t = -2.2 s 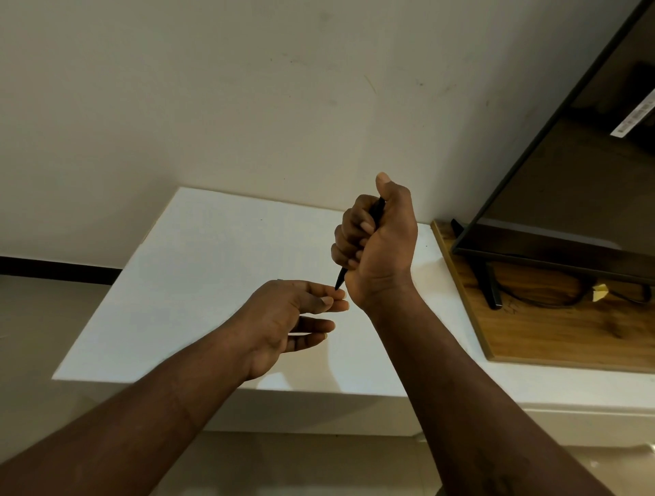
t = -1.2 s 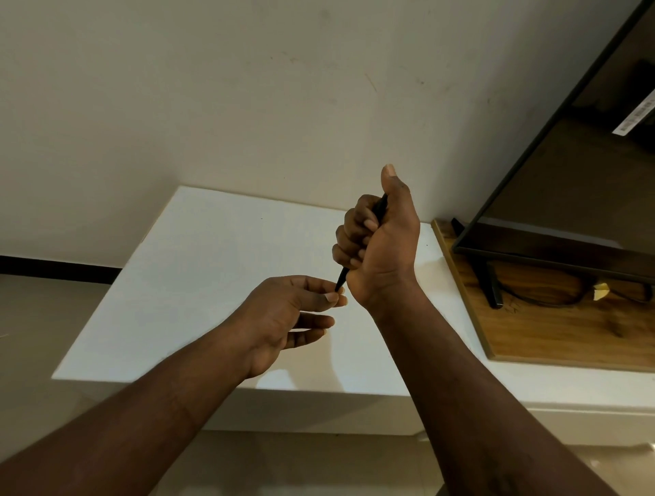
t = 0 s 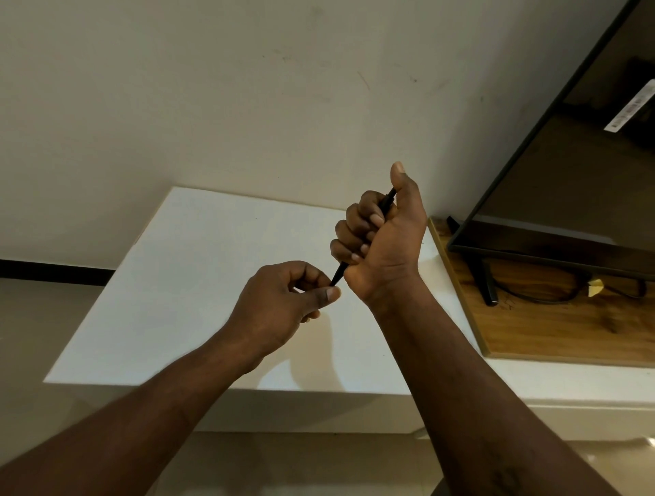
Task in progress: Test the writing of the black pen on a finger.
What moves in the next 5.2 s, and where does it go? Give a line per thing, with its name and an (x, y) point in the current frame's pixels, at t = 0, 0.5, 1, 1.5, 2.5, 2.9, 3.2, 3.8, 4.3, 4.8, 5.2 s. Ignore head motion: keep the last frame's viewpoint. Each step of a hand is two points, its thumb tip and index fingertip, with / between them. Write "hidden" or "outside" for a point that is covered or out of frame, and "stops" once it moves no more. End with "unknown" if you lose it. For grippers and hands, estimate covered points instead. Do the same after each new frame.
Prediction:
black pen: (363, 238) (366, 240) (374, 245) (379, 243) (378, 242) (375, 243) (378, 241) (362, 239) stops
left hand: (334, 285)/(327, 291) (334, 285)/(325, 293) (331, 279)/(332, 285) (317, 273)/(334, 280) (323, 275)/(331, 282) (321, 277)/(332, 287) (318, 279)/(331, 286) (317, 282)/(337, 290) (319, 281)/(337, 290) (323, 280)/(340, 289) (328, 278)/(340, 286)
right hand: (390, 172)/(379, 227) (393, 189)/(386, 228) (408, 202)/(397, 233) (414, 201)/(402, 230) (415, 196)/(398, 230) (413, 196)/(396, 230) (422, 194)/(397, 231) (382, 179)/(373, 228) (373, 180)/(371, 230) (378, 183)/(375, 228) (384, 180)/(377, 226)

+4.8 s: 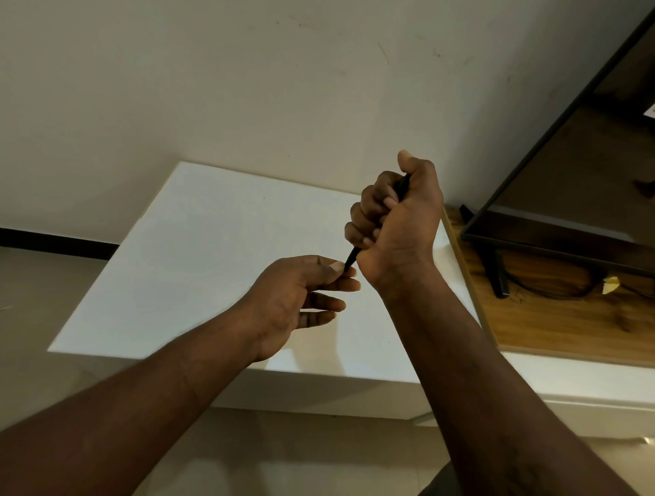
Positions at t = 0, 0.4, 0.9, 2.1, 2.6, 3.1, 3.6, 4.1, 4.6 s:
black pen: (376, 222) (378, 222) (389, 218) stops
right hand: (397, 162)/(392, 210) (405, 160)/(395, 208) (419, 158)/(405, 208) (417, 164)/(405, 209) stops

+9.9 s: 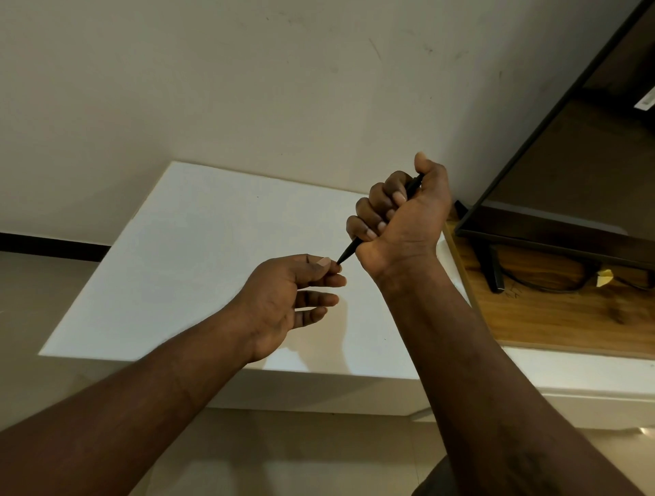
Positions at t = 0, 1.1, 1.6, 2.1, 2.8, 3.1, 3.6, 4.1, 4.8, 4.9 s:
black pen: (381, 219) (381, 217) (371, 220) stops
left hand: (323, 262)/(338, 271) (304, 236)/(328, 260) (308, 237)/(328, 260) (311, 237)/(330, 264) stops
right hand: (413, 160)/(398, 204) (422, 155)/(392, 205) (394, 173)/(377, 204) (394, 172)/(381, 205) (389, 169)/(376, 205) (388, 170)/(376, 205) (390, 170)/(379, 204) (390, 166)/(380, 205) stops

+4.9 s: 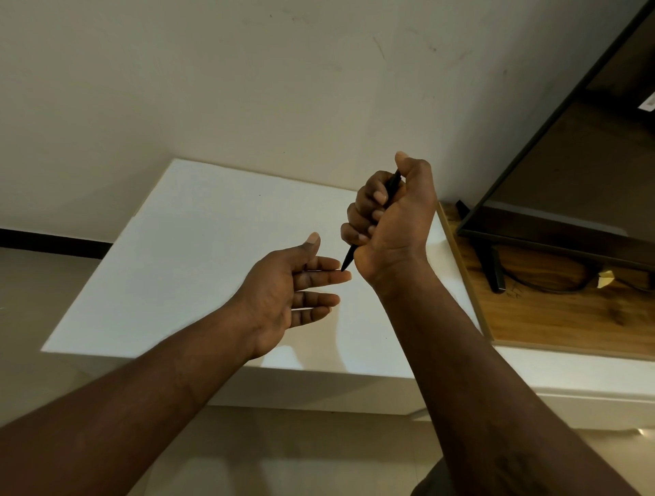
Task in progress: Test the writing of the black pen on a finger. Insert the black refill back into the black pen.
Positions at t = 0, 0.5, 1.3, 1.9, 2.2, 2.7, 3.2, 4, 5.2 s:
black pen: (372, 220) (373, 218) (375, 218) (376, 221) (376, 223) (375, 225) (352, 216) (307, 238) (313, 235)
left hand: (316, 237)/(335, 265) (314, 234)/(335, 264) (319, 243)/(338, 266) (329, 260)/(341, 272) (328, 259)/(342, 275) (328, 249)/(344, 267) (324, 246)/(341, 260) (316, 221)/(313, 224) (317, 224)/(326, 228)
right hand: (393, 163)/(381, 203) (396, 163)/(383, 202) (398, 165)/(386, 203) (408, 172)/(395, 205) (404, 180)/(395, 205) (405, 188)/(402, 209) (383, 160)/(346, 189) (315, 194)/(315, 195) (331, 183)/(319, 183)

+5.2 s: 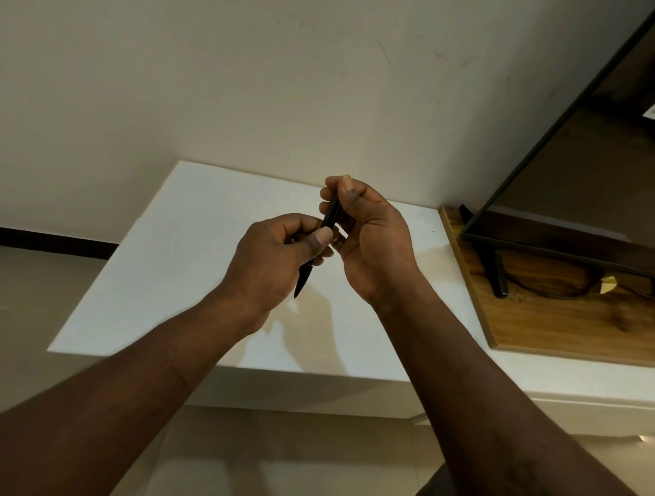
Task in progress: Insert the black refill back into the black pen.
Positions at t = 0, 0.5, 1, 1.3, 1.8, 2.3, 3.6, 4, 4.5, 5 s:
black pen: (319, 239) (317, 247) (315, 243) (314, 246) (306, 232) (312, 231) (337, 221) (315, 229) (292, 225) (297, 227)
left hand: (324, 228)/(332, 232) (326, 234)/(329, 234) (324, 229)/(329, 231) (323, 232)/(327, 234) (305, 225)/(314, 213) (278, 247)/(290, 209) (312, 262)/(316, 257) (323, 242)/(318, 232) (298, 231)/(295, 225) (306, 232)/(294, 234)
right hand: (338, 188)/(326, 188) (357, 201)/(345, 199) (336, 189)/(345, 202) (366, 174)/(364, 187) (334, 188)/(319, 205) (325, 190)/(329, 216) (341, 178)/(346, 207) (298, 210)/(315, 218) (305, 215)/(319, 228) (309, 211)/(322, 225)

